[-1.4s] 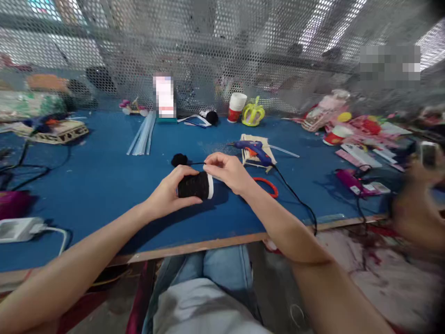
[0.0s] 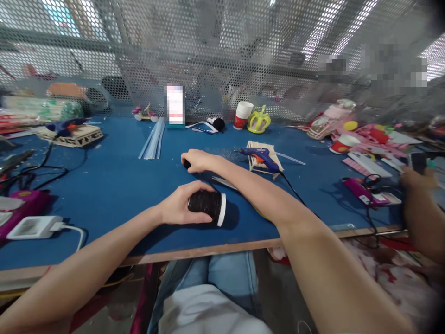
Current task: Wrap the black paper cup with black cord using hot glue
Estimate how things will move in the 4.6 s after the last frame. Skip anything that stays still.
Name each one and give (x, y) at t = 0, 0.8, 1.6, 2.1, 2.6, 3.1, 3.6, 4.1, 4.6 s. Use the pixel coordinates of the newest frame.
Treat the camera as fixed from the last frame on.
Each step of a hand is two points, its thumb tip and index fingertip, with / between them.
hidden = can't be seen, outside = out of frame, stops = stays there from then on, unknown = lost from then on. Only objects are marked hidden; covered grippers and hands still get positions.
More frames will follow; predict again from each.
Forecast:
paper cup wrapped in black cord: (207, 206) (206, 197) (204, 190) (200, 184) (199, 182) (196, 177) stops
ball of black cord: (187, 162) (192, 119) stops
blue hot glue gun: (259, 154) (259, 154) (259, 154) (260, 152) (260, 146) (239, 158) (235, 169) stops
left hand: (211, 220)/(214, 193) (211, 208)/(210, 185) (211, 206)/(210, 178) (207, 197)/(204, 168) (206, 194)/(199, 171) (201, 190)/(197, 167) (197, 184)/(193, 164) stops
right hand: (190, 170)/(182, 164) (216, 134)/(215, 142) (217, 204)/(208, 178) (265, 158)/(267, 162) (264, 159)/(267, 151) (236, 169)/(237, 168) (231, 179)/(233, 182) (229, 179)/(230, 176) (231, 178)/(230, 175)

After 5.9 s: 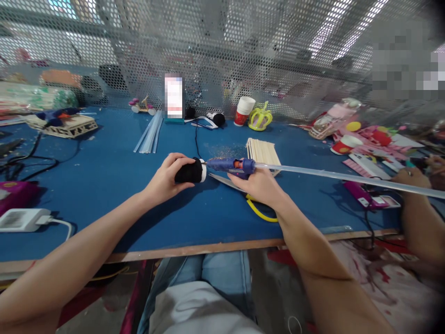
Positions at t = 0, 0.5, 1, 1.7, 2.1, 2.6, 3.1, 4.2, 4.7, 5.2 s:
paper cup wrapped in black cord: (191, 172) (188, 169) (190, 171) (192, 174) (188, 171) (189, 171) (191, 173) (190, 172) (193, 174) (197, 180)
blue hot glue gun: (234, 165) (233, 169) (233, 168) (232, 165) (231, 168) (231, 168) (233, 165) (258, 143) (253, 147) (260, 149)
left hand: (194, 183)/(196, 162) (193, 181)/(192, 159) (193, 183)/(193, 161) (195, 185)/(197, 165) (195, 182)/(191, 160) (195, 182)/(191, 160) (195, 185)/(195, 163) (195, 184)/(193, 160) (196, 186)/(198, 163) (198, 193)/(204, 172)
right hand: (230, 174)/(229, 173) (227, 177)/(229, 174) (229, 176)/(230, 174) (229, 174)/(230, 174) (228, 178)/(230, 176) (229, 178)/(229, 174) (229, 174)/(231, 175) (257, 149)/(265, 152) (256, 140)/(256, 146) (202, 155)/(197, 171)

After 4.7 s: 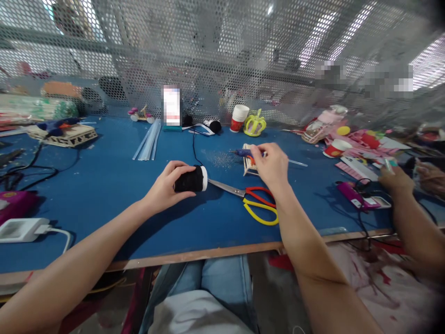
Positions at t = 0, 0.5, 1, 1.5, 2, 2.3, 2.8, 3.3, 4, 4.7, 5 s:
paper cup wrapped in black cord: (191, 180) (196, 186) (195, 188) (198, 196) (198, 194) (196, 191) (196, 189) (193, 177) (196, 189) (195, 188) (192, 183)
left hand: (195, 192)/(196, 169) (196, 199)/(202, 178) (200, 203)/(197, 176) (201, 212)/(200, 184) (201, 214)/(201, 183) (201, 210)/(199, 179) (200, 207)/(198, 177) (196, 194)/(193, 166) (201, 201)/(200, 179) (200, 201)/(200, 177) (199, 194)/(194, 171)
right hand: (251, 147)/(251, 152) (200, 162)/(196, 177) (211, 155)/(214, 162) (211, 156)/(216, 164) (204, 167)/(211, 173) (202, 169)/(211, 175) (201, 168)/(210, 175) (205, 170)/(208, 177) (210, 158)/(199, 168) (251, 141)/(243, 141) (260, 162)/(263, 166)

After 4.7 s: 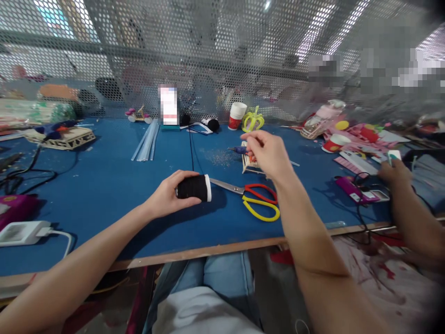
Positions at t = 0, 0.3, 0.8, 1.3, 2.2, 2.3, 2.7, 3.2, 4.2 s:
paper cup wrapped in black cord: (193, 187) (191, 182) (190, 181) (187, 177) (183, 174) (182, 174) (184, 174) (186, 176) (184, 173)
blue hot glue gun: (244, 150) (252, 153) (253, 143) (236, 152) (228, 170) stops
left hand: (199, 200)/(198, 176) (198, 193)/(192, 170) (196, 192)/(192, 169) (193, 189)/(191, 166) (189, 183)/(185, 164) (189, 182)/(184, 163) (189, 185)/(187, 165) (190, 188)/(191, 167) (188, 185)/(186, 164)
right hand: (248, 139)/(240, 138) (258, 159)/(261, 164) (259, 156)/(262, 149) (232, 164)/(234, 166) (221, 180)/(221, 179) (222, 181)/(222, 179) (222, 178)/(222, 178) (223, 177)/(222, 176) (222, 180)/(222, 178)

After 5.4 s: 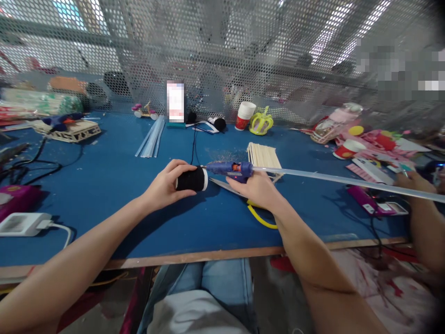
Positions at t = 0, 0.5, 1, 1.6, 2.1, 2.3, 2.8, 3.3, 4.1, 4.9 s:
paper cup wrapped in black cord: (192, 180) (193, 179) (189, 175) (191, 178) (191, 178) (191, 178) (196, 187) (194, 186) (198, 193) (200, 185)
blue hot glue gun: (232, 169) (232, 166) (237, 165) (258, 148) (257, 152) (257, 154) stops
left hand: (195, 192)/(197, 170) (195, 192)/(198, 170) (195, 187)/(193, 165) (196, 189)/(194, 167) (196, 190)/(194, 168) (196, 189)/(194, 167) (197, 199)/(203, 178) (199, 198)/(197, 173) (200, 211)/(203, 181) (198, 198)/(205, 178)
right hand: (229, 179)/(229, 179) (229, 178)/(234, 184) (231, 177)/(232, 181) (257, 153)/(263, 162) (259, 155)/(264, 163) (264, 154)/(269, 156) (201, 163)/(202, 184) (215, 154)/(216, 158) (207, 161)/(213, 167) (208, 159)/(217, 167)

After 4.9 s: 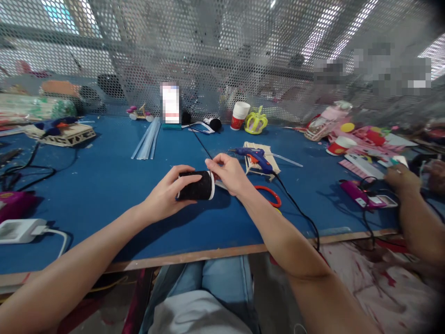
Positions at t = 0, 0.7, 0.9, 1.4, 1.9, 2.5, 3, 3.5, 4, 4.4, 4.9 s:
paper cup wrapped in black cord: (197, 186) (193, 186) (191, 188) (195, 193) (202, 220) (196, 200) (190, 185) (187, 180) (185, 178) stops
blue hot glue gun: (254, 153) (254, 153) (254, 153) (254, 153) (254, 153) (254, 153) (252, 153) (241, 150) (234, 167) (231, 172) (230, 174)
left hand: (195, 198)/(202, 178) (199, 197)/(194, 168) (198, 196)/(194, 176) (201, 206)/(203, 179) (206, 240)/(219, 204) (203, 216)/(207, 186) (199, 199)/(198, 173) (194, 193)/(191, 167) (191, 190)/(185, 168) stops
right hand: (204, 159)/(214, 167) (197, 167)/(207, 172) (195, 171)/(204, 175) (196, 168)/(204, 174) (196, 176)/(203, 179) (276, 119)/(265, 133) (255, 163)/(258, 163) (239, 161)/(241, 163) (227, 180)/(228, 182) (226, 182)/(226, 184) (227, 184)/(229, 185)

